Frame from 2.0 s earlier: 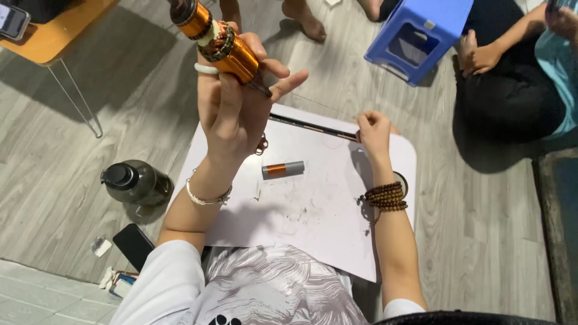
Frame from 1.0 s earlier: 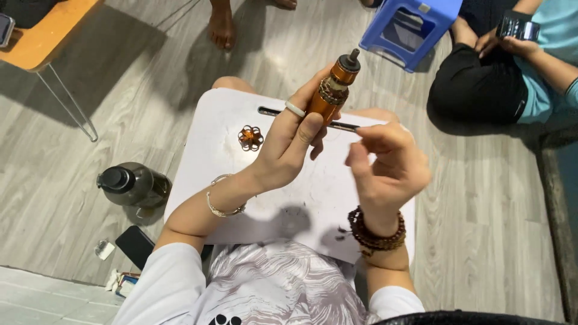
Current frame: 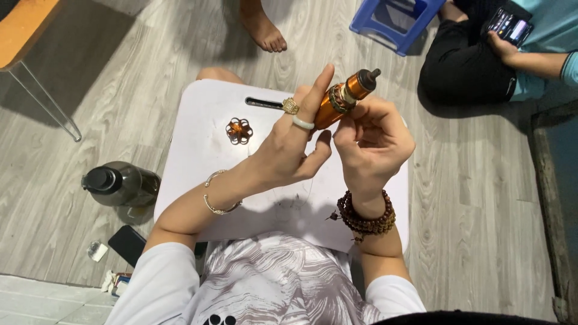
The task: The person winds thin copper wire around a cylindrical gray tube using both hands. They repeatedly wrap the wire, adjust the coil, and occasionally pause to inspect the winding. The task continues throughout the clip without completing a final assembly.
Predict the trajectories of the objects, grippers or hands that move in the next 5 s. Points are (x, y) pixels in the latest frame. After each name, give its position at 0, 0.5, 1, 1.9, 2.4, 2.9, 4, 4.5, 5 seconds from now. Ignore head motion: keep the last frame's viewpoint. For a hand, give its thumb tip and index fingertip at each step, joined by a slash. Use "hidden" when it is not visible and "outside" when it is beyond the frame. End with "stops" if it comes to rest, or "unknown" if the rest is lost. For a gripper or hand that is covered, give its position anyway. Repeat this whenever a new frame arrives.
copper-wound motor rotor: (341, 100) (340, 100) (334, 94) (311, 65) (303, 52) (310, 69) (242, 4) (234, 4) (293, 49)
thin copper wire strand: hidden hidden hidden hidden hidden (341, 127) (327, 107) (308, 129) hidden
left hand: (325, 132)/(327, 72) (325, 128)/(327, 67) (324, 120)/(337, 73) (303, 87)/(314, 43) (290, 76)/(302, 33) (301, 92)/(319, 43) (231, 16)/outside (240, 22)/outside (303, 84)/(287, 20)
right hand: (347, 118)/(350, 114) (345, 114)/(352, 114) (347, 117)/(346, 118) (349, 114)/(324, 109) (362, 161)/(324, 118) (408, 157)/(407, 166) (388, 141)/(381, 160) (415, 107)/(380, 108) (393, 114)/(390, 109)

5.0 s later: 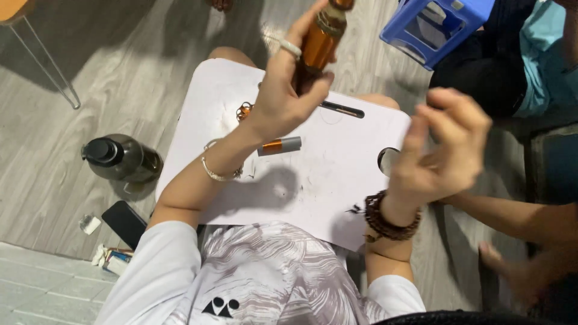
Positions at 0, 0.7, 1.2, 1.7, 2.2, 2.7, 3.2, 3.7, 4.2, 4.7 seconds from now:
copper-wound motor rotor: (323, 36) (356, 65) (348, 62) (340, 56) (300, 34) (241, 11) (182, 1) outside outside outside
left hand: (328, 74)/(323, 5) (340, 88)/(350, 33) (331, 86)/(342, 28) (323, 81)/(330, 20) (283, 69)/outside (233, 44)/outside (174, 24)/outside (124, 19)/outside (60, 25)/outside (98, 27)/outside
right hand: (425, 114)/(420, 108) (353, 91)/(353, 96) (348, 91)/(347, 99) (337, 93)/(339, 101) (329, 89)/(330, 95) (328, 82)/(328, 86) (335, 85)/(336, 90) (339, 84)/(339, 89) (367, 82)/(364, 84) (388, 89)/(389, 95)

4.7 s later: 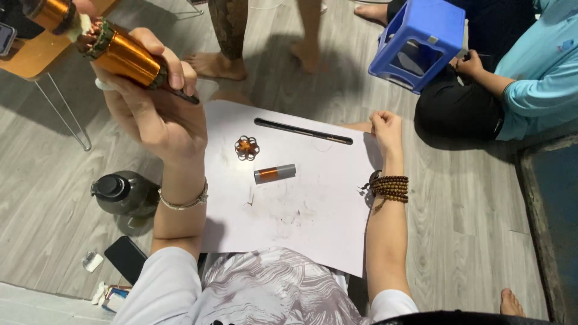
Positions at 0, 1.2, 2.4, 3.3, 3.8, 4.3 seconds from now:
copper-wound motor rotor: (117, 52) (331, 115) (338, 110) (339, 106) (335, 101) (338, 109)
left hand: (119, 80)/(88, 30) (317, 130)/(337, 91) (320, 122)/(335, 91) (328, 123)/(333, 89) (325, 121)/(328, 85) (325, 123)/(334, 92)
right hand: (372, 117)/(373, 123) (328, 143)/(346, 128) (337, 127)/(344, 129) (338, 120)/(346, 120) (336, 115)/(339, 116) (346, 121)/(345, 129)

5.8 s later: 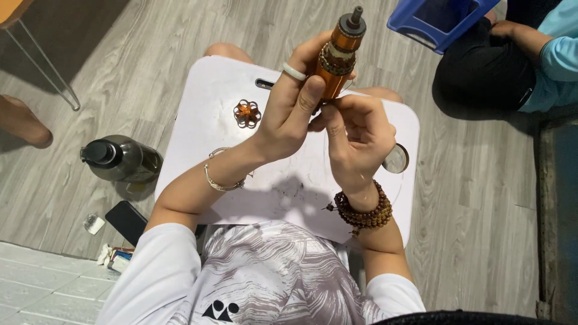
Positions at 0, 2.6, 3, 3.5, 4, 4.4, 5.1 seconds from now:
copper-wound motor rotor: (336, 61) (319, 84) (323, 112) (310, 130) stops
thin copper wire strand: hidden hidden hidden hidden (362, 148) (354, 148) (336, 145)
left hand: (317, 84)/(332, 36) (315, 92)/(315, 89) (322, 118)/(319, 107) (349, 89)/(356, 82) (345, 84)/(348, 82) (341, 91)/(344, 90) (329, 99)/(325, 98)
right hand: (328, 107)/(336, 108) (500, 76)/(506, 84) (371, 76)/(378, 76) (352, 87)/(361, 83) (351, 78)/(356, 76) (353, 92)/(350, 94) (336, 106)/(337, 106)

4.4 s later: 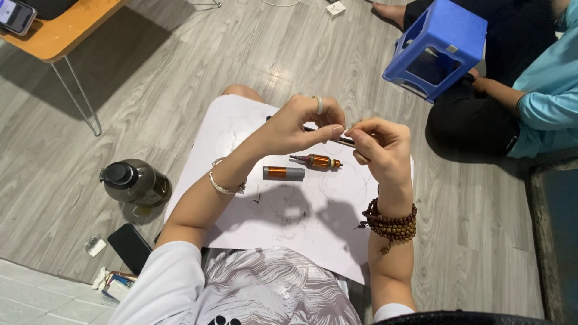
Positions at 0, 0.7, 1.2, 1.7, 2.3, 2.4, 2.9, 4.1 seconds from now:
thin copper wire strand: (354, 181) (338, 177) (350, 179) (337, 180) (348, 178) (335, 173) (337, 174) (338, 170)
left hand: (343, 130)/(346, 130) (333, 137)/(330, 135) (335, 132)/(344, 109) (344, 140)/(340, 139) (321, 105)/(322, 100) (349, 136)/(351, 121) (344, 123)/(337, 123) (313, 86)/(315, 89)
right hand: (353, 132)/(350, 134) (338, 143)/(340, 143) (354, 133)/(355, 133) (347, 138)/(344, 138) (368, 130)/(361, 133) (360, 133)/(355, 138) (353, 134)/(347, 140) (357, 129)/(351, 134)

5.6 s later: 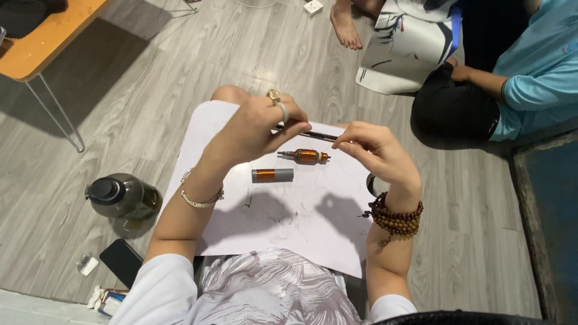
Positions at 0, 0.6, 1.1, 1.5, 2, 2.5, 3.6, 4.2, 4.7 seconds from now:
gray tube with copper coil: (273, 175) (273, 175) (273, 175) (273, 175) (273, 175) (273, 175) (273, 175) (276, 174) (320, 100)
thin copper wire strand: (330, 172) (330, 175) (330, 182) (323, 184) (317, 181) (318, 185) (337, 167) (338, 172) (338, 182)
left hand: (308, 125)/(305, 124) (314, 125)/(310, 127) (318, 130)/(317, 132) (317, 133)/(314, 136) (314, 127)/(312, 131) (320, 130)/(319, 131) (296, 110)/(291, 113) (274, 180)/(265, 173) (319, 118)/(325, 91)
right hand: (339, 142)/(332, 144) (322, 133)/(319, 133) (332, 134)/(327, 138) (330, 139)/(325, 141) (322, 134)/(320, 136) (332, 135)/(327, 138) (352, 130)/(349, 134) (342, 133)/(341, 134) (365, 136)/(361, 137)

